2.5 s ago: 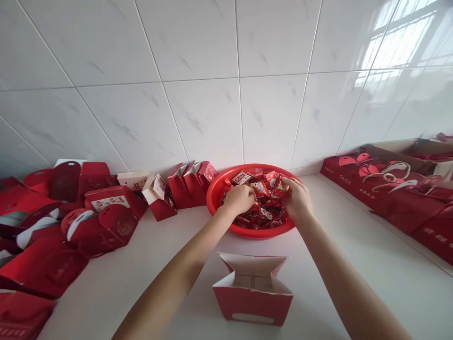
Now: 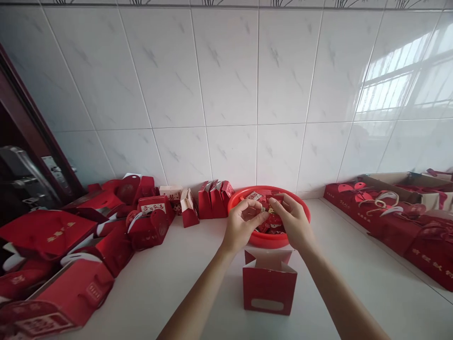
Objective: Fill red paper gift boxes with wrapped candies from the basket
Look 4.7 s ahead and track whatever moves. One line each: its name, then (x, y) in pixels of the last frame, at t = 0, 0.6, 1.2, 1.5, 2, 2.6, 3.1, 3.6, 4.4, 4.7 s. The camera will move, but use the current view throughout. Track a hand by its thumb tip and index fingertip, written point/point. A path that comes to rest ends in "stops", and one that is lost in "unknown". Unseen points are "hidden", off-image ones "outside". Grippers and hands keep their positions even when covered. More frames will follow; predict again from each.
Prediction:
plain red gift box with window: (269, 282) (269, 282) (267, 269) (265, 262) stops
handful of red wrapped candies: (273, 207) (273, 209) (276, 220) (271, 221) (266, 224) (263, 223) (261, 227) (271, 224) (271, 231) (271, 225)
left hand: (270, 213)/(262, 211) (270, 224)/(260, 200) (264, 248)/(264, 239) (262, 246)/(261, 232) (262, 243)/(264, 229) (260, 243)/(260, 230) (262, 244)/(262, 229) (261, 243)/(265, 227) (261, 243)/(262, 228) (262, 242)/(261, 228)
right hand: (267, 196)/(275, 210) (271, 205)/(273, 208) (268, 222)/(267, 224) (264, 223)/(269, 226) (263, 223)/(269, 228) (254, 219)/(257, 219) (250, 219)/(254, 214) (266, 222)/(268, 223) (267, 238)/(269, 243) (262, 218)/(261, 223)

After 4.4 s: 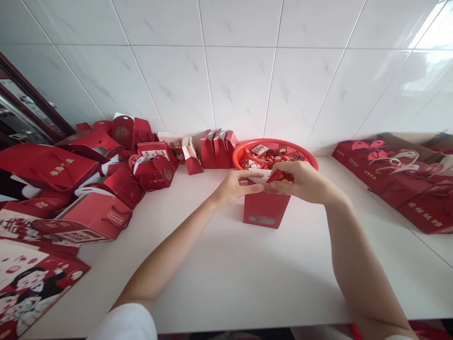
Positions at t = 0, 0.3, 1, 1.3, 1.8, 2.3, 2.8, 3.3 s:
handful of red wrapped candies: (279, 177) (281, 170) (267, 179) (291, 163) hidden hidden hidden hidden
left hand: (266, 188)/(267, 175) (267, 187)/(267, 175) (265, 187)/(268, 173) (265, 184)/(264, 176) (264, 182)/(266, 177) (259, 187)/(262, 167) (259, 184)/(262, 184) (259, 185)/(263, 182)
right hand: (273, 183)/(275, 188) (272, 163)/(270, 168) (268, 177)/(264, 179) (277, 160)/(275, 161) (279, 189)/(281, 166) (282, 185)/(281, 189) (284, 184)/(279, 183) (281, 186)/(279, 188)

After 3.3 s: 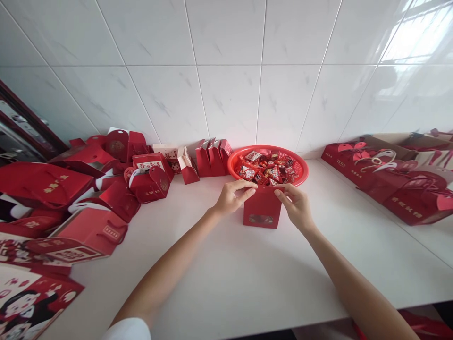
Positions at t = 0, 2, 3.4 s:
plain red gift box with window: (263, 206) (357, 177) (357, 177)
red and cream gift box with cartoon couple: (188, 165) (188, 165) (200, 173)
left hand: (254, 190)/(258, 187) (255, 206)/(258, 208) (176, 156)/(176, 154)

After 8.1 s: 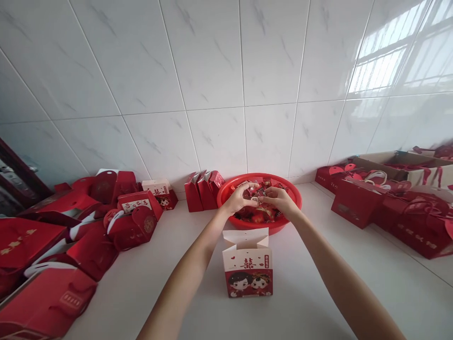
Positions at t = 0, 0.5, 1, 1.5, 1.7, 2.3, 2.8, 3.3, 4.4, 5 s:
handful of red and white wrapped candies: (258, 195) (263, 192) (273, 190) (268, 195) (266, 198) (274, 195) (265, 191) (281, 185) stops
left hand: (259, 203)/(261, 187) (255, 194)/(258, 180) (253, 194)/(256, 178) (254, 192)/(253, 194) (254, 194)/(255, 196) (263, 221)/(263, 212) (260, 197)/(263, 191) (245, 202)/(247, 201) (249, 192)/(253, 192) (245, 206)/(250, 202)
right hand: (257, 197)/(263, 195) (261, 197)/(269, 193) (269, 189)/(273, 186) (264, 190)/(265, 193) (261, 196)/(262, 197) (271, 192)/(270, 190) (261, 188)/(259, 193) (275, 183)/(278, 185) (279, 184)/(282, 185) (279, 184)/(282, 184)

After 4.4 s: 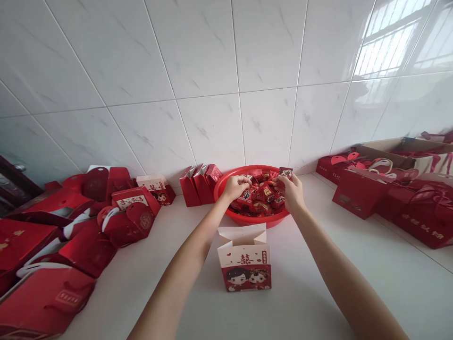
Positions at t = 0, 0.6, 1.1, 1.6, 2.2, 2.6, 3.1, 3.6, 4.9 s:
left hand: (247, 185)/(251, 186) (243, 200)/(249, 196) (252, 200)/(253, 197) (252, 201)/(253, 198) (261, 185)/(259, 183) (254, 187)/(260, 186) (256, 190)/(264, 185) (262, 183)/(263, 187) (258, 195)/(261, 198)

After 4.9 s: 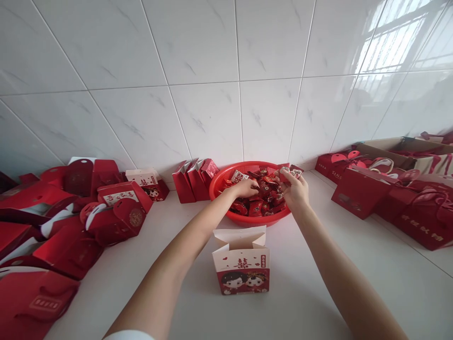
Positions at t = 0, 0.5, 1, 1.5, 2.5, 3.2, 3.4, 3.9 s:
handful of red and white wrapped candies: (290, 174) (293, 173) (293, 173) (292, 173) (289, 174) (281, 172) (279, 173) (286, 172)
left hand: (255, 193)/(259, 195) (272, 199)/(272, 194) (251, 192)/(254, 190) (257, 197)/(271, 194) (259, 190)/(259, 195) (264, 175)/(261, 161) (270, 179)/(268, 172) (260, 191)/(265, 192)
right hand: (280, 169)/(288, 172) (282, 171)/(291, 173) (283, 171)/(291, 173) (282, 171)/(290, 173) (280, 173)/(287, 174) (274, 171)/(280, 171) (271, 172)/(276, 172) (276, 169)/(283, 172)

